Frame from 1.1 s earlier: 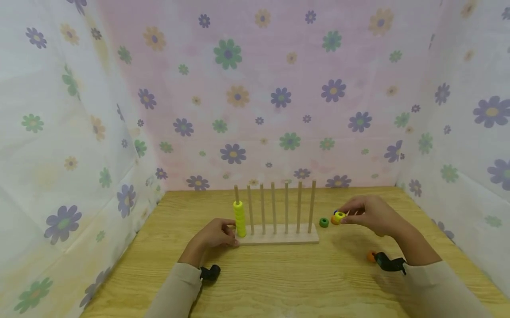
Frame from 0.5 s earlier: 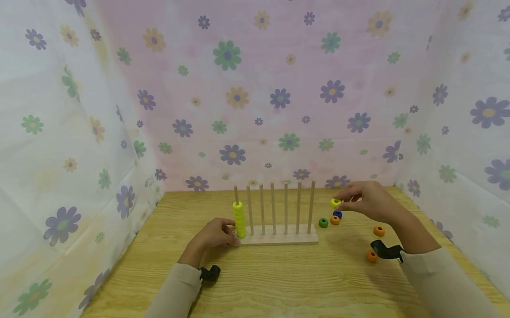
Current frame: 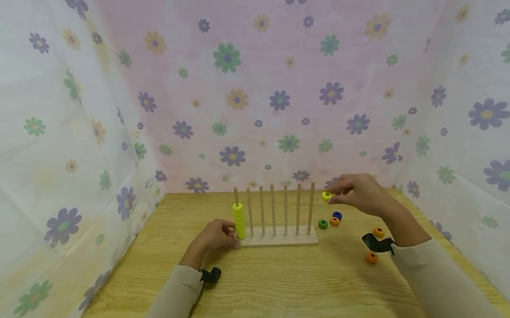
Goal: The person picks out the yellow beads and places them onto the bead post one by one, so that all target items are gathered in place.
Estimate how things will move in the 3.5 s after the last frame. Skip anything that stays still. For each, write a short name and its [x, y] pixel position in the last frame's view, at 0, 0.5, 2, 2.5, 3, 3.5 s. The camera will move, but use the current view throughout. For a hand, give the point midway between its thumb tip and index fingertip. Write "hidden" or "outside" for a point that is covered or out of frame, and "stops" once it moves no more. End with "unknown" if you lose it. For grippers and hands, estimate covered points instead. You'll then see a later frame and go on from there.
yellow bead: [328, 196] [319, 190] [279, 181] [262, 184] [252, 185] [242, 186]
right hand: [332, 199] [324, 191] [284, 183] [268, 185] [258, 186] [249, 187]

